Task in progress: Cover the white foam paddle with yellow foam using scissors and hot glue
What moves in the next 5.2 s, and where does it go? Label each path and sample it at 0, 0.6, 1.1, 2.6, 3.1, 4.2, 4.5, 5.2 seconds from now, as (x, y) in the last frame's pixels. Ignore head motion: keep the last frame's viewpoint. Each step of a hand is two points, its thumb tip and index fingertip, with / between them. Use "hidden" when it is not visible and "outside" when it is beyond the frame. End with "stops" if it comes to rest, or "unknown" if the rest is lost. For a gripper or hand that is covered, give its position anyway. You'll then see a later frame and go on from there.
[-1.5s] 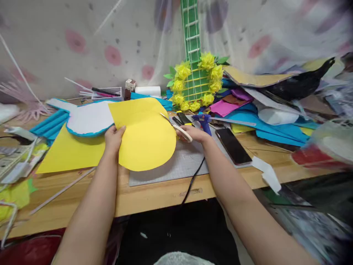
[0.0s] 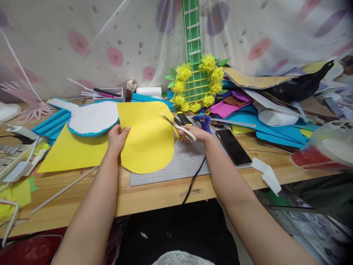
rounded yellow foam sheet: (146, 138) (147, 138) (142, 137) (149, 149) (149, 150) (148, 154) stops
left hand: (131, 128)/(126, 129) (132, 129)/(126, 129) (129, 127)/(126, 125) (137, 133)/(136, 131) (138, 134)/(137, 131) stops

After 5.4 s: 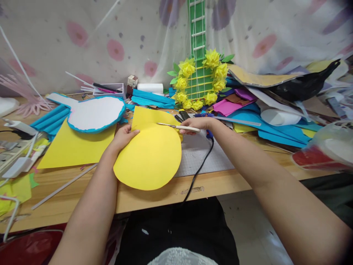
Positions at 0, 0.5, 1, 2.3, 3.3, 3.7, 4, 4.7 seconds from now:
rounded yellow foam sheet: (149, 152) (149, 154) (149, 155) (150, 157) (148, 161) (147, 163) stops
white-handled scissors: (179, 127) (178, 127) (175, 127) (171, 126) (171, 127) (171, 128) (167, 129) (166, 128)
left hand: (141, 132)/(140, 129) (142, 132)/(141, 129) (143, 132)/(142, 128) (145, 133)/(145, 130) (145, 134)/(144, 131) (146, 135)/(145, 133) stops
right hand: (178, 134)/(184, 133) (177, 135)/(184, 133) (173, 133)/(179, 133) (170, 134)/(177, 133) (171, 135)/(177, 133) (172, 136)/(176, 135) (167, 137)/(171, 135) (166, 137)/(171, 134)

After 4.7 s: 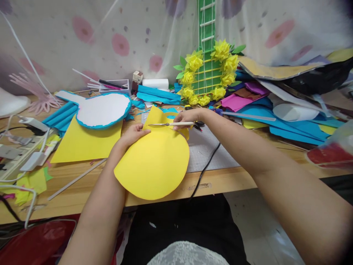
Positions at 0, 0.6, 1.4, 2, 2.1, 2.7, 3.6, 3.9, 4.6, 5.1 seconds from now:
rounded yellow foam sheet: (153, 160) (152, 161) (150, 163) (150, 163) (150, 163) (151, 155) (158, 128) (162, 121) (174, 97) (184, 61)
white-handled scissors: (172, 124) (172, 124) (168, 124) (165, 125) (165, 124) (169, 115) hidden hidden hidden hidden
white foam paddle with blue edging: (103, 110) (103, 110) (103, 110) (103, 110) (103, 110) (103, 110) (103, 110) (103, 110) (103, 95) (155, 124)
yellow foam offcut: hidden hidden hidden hidden hidden (168, 115) (184, 102) stops
left hand: (153, 132)/(152, 130) (154, 132)/(154, 131) (154, 133)/(154, 132) (155, 133)/(155, 131) (155, 132)/(155, 131) (148, 126)/(145, 127) (117, 113)/(115, 116) unknown
right hand: (173, 133)/(177, 131) (174, 132)/(177, 131) (169, 132)/(175, 131) (165, 133)/(172, 132) (165, 132)/(172, 131) (169, 121)/(174, 118) (177, 121)/(176, 122) (182, 118)/(180, 121) (194, 113)/(195, 112) (198, 93)/(196, 88)

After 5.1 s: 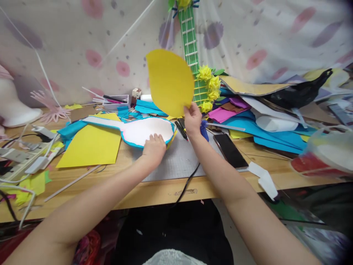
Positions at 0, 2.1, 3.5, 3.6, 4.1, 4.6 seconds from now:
rounded yellow foam sheet: (170, 82) (153, 144) (153, 132) (154, 132) (156, 142) (157, 142)
white foam paddle with blue edging: (147, 132) (127, 145) stops
right hand: (184, 107)/(182, 103) (175, 130)/(175, 127) (178, 125)/(177, 127) (177, 125)/(176, 128) (174, 130)/(180, 133) (176, 131)/(181, 133)

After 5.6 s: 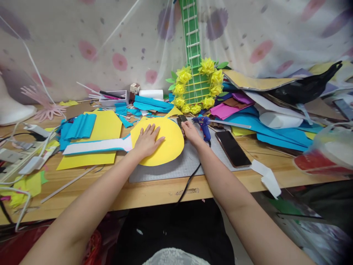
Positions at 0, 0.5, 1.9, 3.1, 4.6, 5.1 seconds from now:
rounded yellow foam sheet: (157, 141) (157, 142) (157, 140) hidden (146, 133) (139, 128)
blue hot glue gun: (204, 125) (204, 125) (204, 125) (203, 124) (187, 122) (180, 125)
right hand: (179, 123)/(182, 127) (177, 127)/(181, 129) (177, 127)/(181, 129) (201, 133)/(207, 130) (187, 129)/(188, 128) (181, 133)/(181, 132)

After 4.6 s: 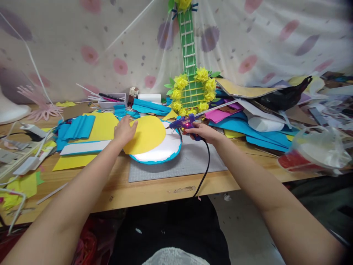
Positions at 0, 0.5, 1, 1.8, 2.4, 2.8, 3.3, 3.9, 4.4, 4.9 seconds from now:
rounded yellow foam sheet: (145, 135) (138, 129) (114, 127) (71, 127) (78, 127) stops
blue hot glue gun: (185, 124) (178, 127) (162, 129) (142, 122) (142, 121) (148, 116) (142, 120) (151, 114) (158, 112) (166, 110)
left hand: (136, 122)/(129, 117) (121, 126)/(115, 124) (95, 127)/(91, 130) (58, 147)/(52, 146) (63, 145)/(58, 144) stops
right hand: (184, 131)/(185, 130) (179, 134)/(179, 134) (162, 136)/(164, 136) (138, 128)/(145, 129) (139, 125)/(146, 126) (144, 122)/(152, 122) (138, 126)/(146, 123) (147, 119)/(155, 119) (156, 117)/(160, 117) (163, 116)/(168, 116)

